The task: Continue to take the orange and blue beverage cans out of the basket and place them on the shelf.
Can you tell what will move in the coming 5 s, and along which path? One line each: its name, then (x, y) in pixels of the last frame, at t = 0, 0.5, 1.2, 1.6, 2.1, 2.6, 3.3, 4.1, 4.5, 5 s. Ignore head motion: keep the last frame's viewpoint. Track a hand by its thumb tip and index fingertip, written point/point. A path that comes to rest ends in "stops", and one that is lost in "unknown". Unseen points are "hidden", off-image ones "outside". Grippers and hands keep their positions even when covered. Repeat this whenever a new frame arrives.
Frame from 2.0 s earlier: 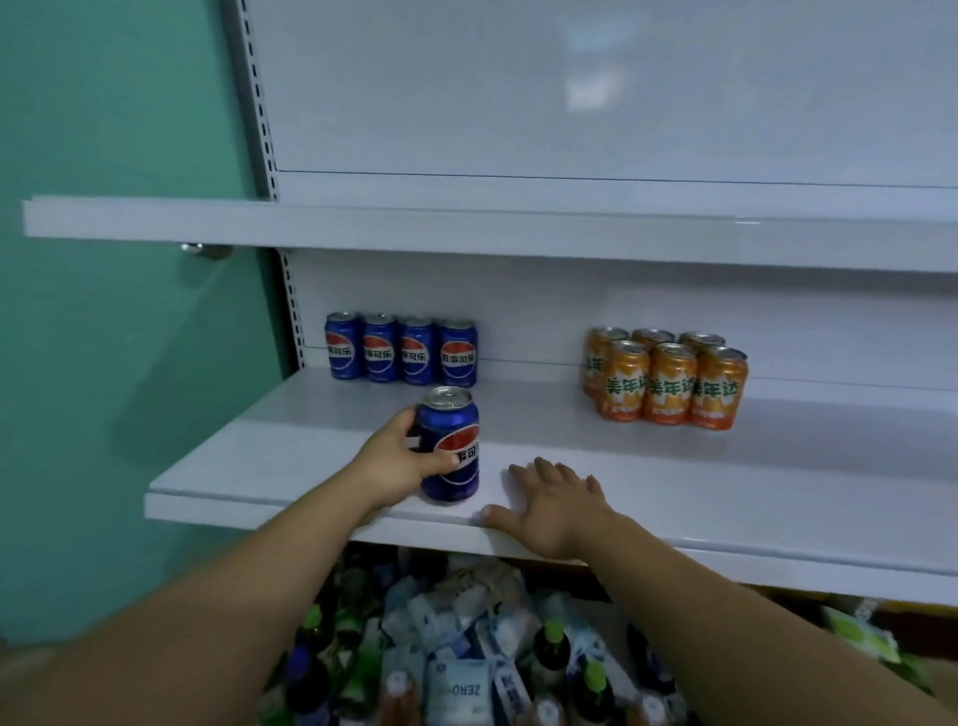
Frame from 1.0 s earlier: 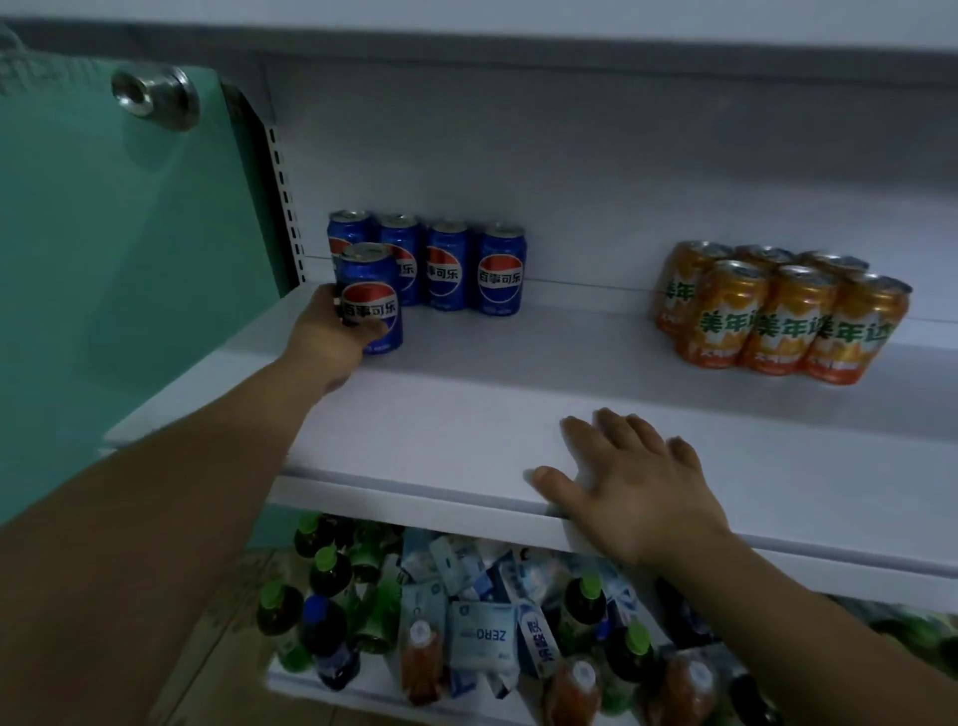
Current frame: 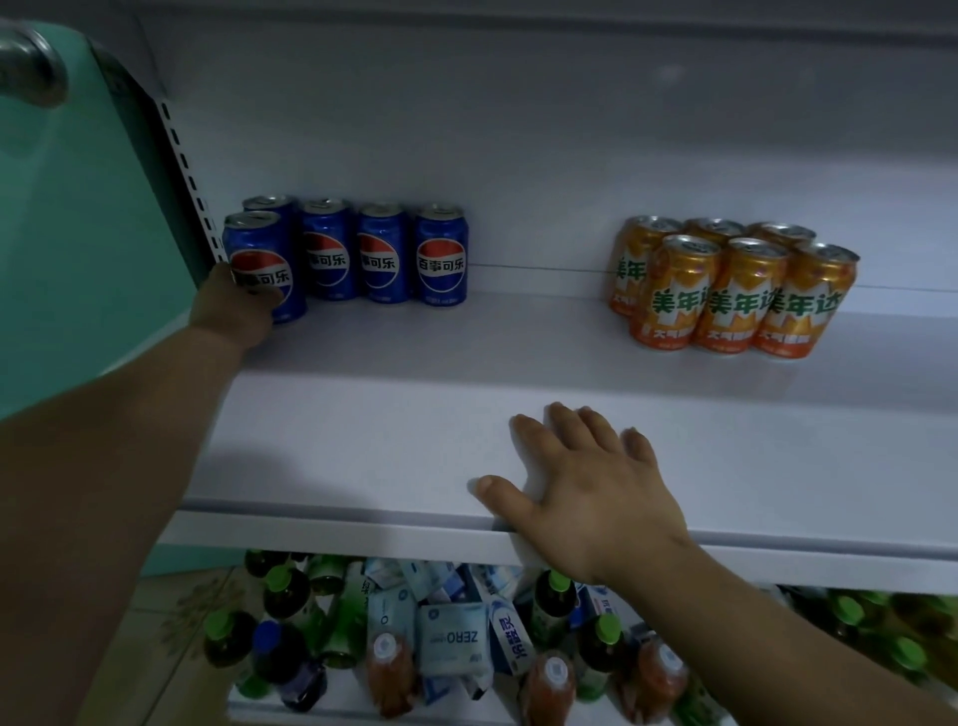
orange Mirinda can: hidden hidden outside outside outside outside outside outside (844, 429) (859, 365)
left hand: (275, 291)/(249, 272) (384, 387)/(339, 341) outside outside outside outside outside (696, 549)/(636, 467) (667, 469)/(599, 404) (662, 466)/(599, 400)
right hand: (484, 473)/(513, 409) (500, 491)/(530, 445) unknown

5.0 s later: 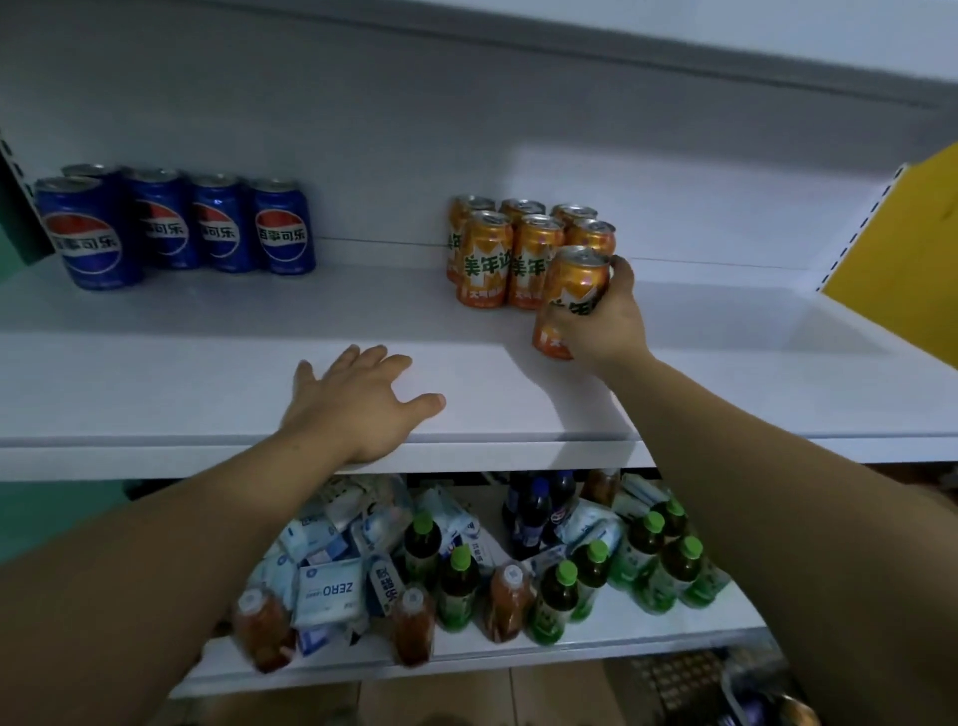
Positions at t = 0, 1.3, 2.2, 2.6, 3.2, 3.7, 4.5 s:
orange Mirinda can: (570, 302) (588, 286) stops
blue Pepsi can: outside outside outside outside outside outside (692, 428)
left hand: (442, 391)/(408, 346) (600, 459)/(570, 397) outside outside outside outside (682, 550)/(631, 429)
right hand: (548, 304)/(597, 258) (772, 390)/(832, 367) outside outside outside outside (669, 404)/(726, 317)

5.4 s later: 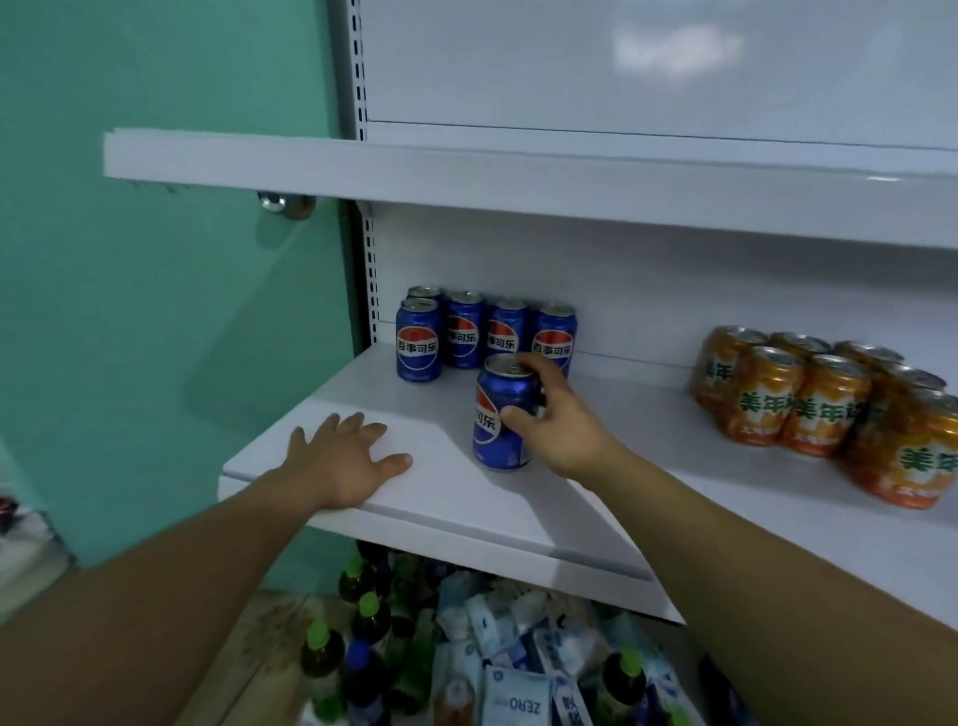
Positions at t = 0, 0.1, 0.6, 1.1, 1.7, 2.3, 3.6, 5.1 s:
blue Pepsi can: (504, 412) (491, 402) (459, 357) (451, 347) stops
left hand: (409, 453)/(383, 419) (410, 452)/(385, 417) (409, 451)/(384, 413) (407, 452)/(384, 413) (407, 457)/(380, 422) outside outside outside/(891, 538)
right hand: (501, 410)/(512, 354) (475, 412)/(499, 350) (457, 360)/(473, 311) (452, 352)/(465, 305) (499, 395)/(526, 353) outside outside outside

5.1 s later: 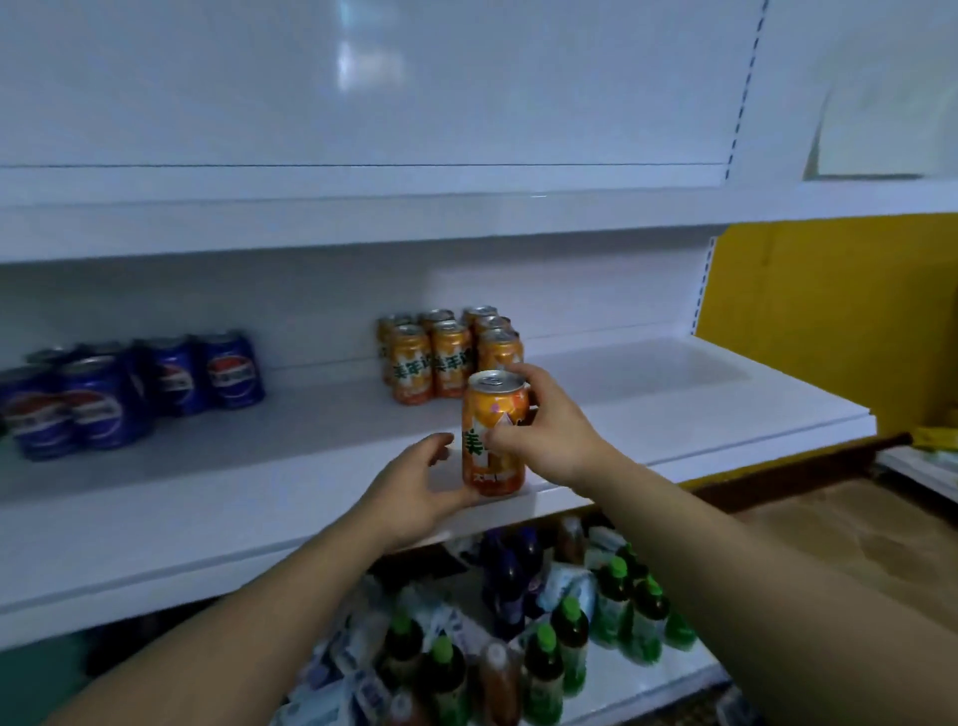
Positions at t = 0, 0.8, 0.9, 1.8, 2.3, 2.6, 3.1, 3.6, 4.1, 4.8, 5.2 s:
orange Mirinda can: (494, 433) (456, 393) (460, 388) (452, 376) stops
orange Mirinda can: outside outside outside outside outside outside outside outside outside outside (950, 715)
left hand: (492, 490)/(459, 437) (425, 482)/(399, 446) (426, 482)/(400, 446) (424, 481)/(399, 446) (649, 531)/(612, 470) outside/(908, 675) outside outside outside outside (953, 722)/(924, 681)
right hand: (485, 435)/(498, 370) (456, 395)/(455, 338) (460, 389)/(458, 336) (455, 383)/(470, 321) (698, 453)/(739, 401) outside outside outside outside outside outside

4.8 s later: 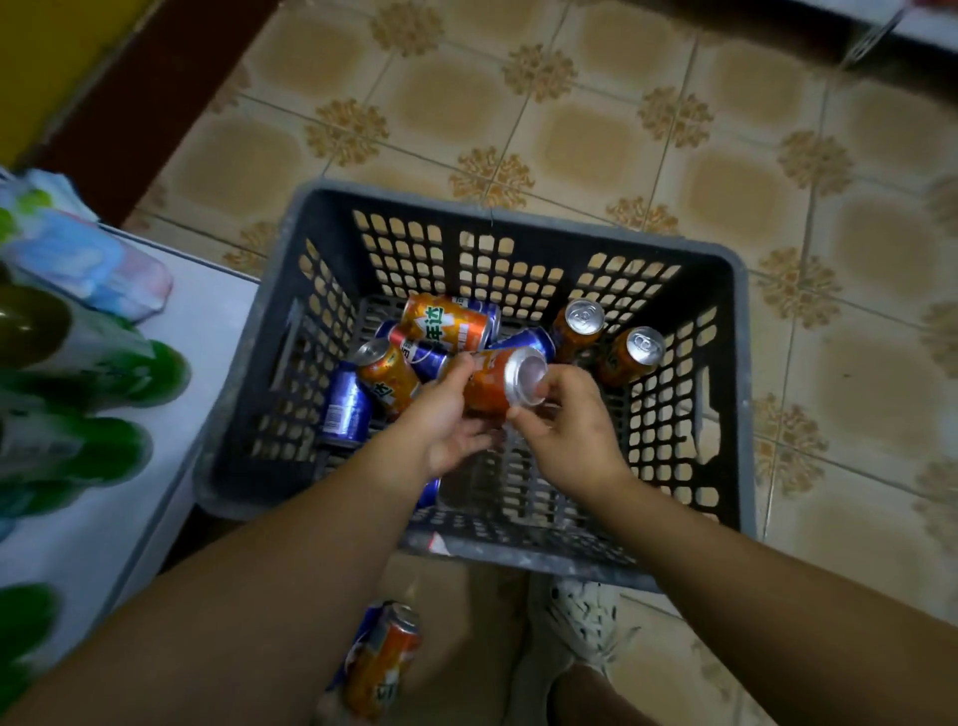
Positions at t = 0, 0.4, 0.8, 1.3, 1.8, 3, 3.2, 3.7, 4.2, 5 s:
orange Mirinda can: (497, 382) (346, 337) hidden hidden hidden hidden hidden hidden hidden hidden
blue Pepsi can: (525, 343) (525, 343) (525, 343) (525, 343) (525, 343) (525, 343) (525, 343) (525, 343) (525, 343) (508, 351)
left hand: (476, 358)/(477, 379) (359, 336)/(312, 252) unknown
right hand: (511, 410)/(532, 383) (321, 486)/(409, 317) unknown

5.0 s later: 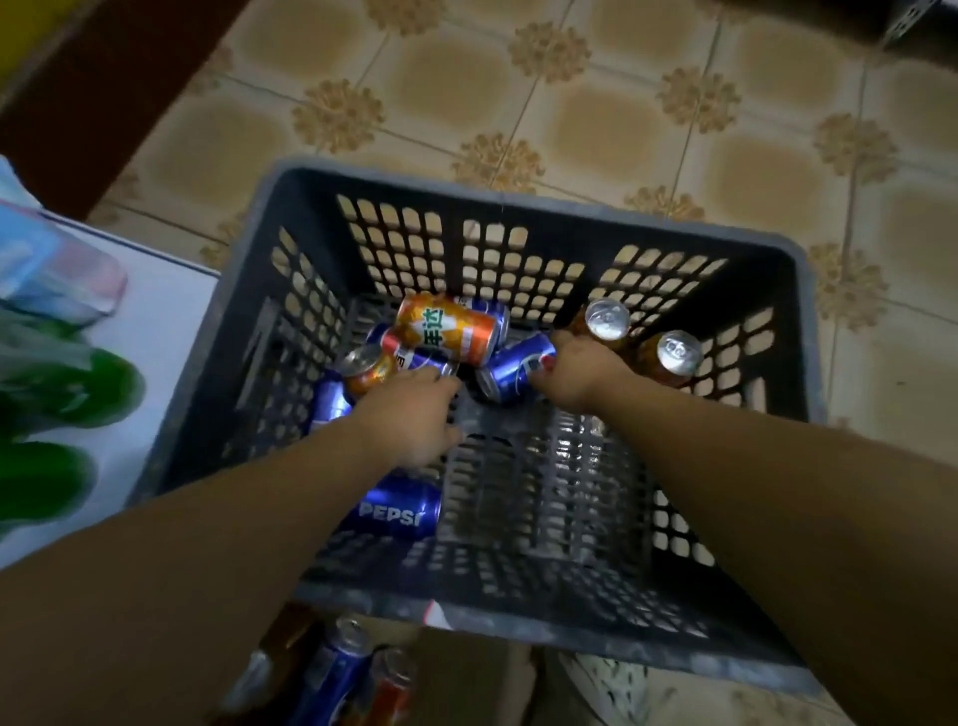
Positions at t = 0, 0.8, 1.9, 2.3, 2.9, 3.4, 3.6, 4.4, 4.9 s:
blue Pepsi can: (518, 367) (492, 382) hidden hidden hidden hidden hidden hidden hidden
left hand: (465, 427)/(460, 376) (493, 445)/(469, 387) unknown
right hand: (530, 370)/(551, 339) (473, 398)/(529, 334) unknown

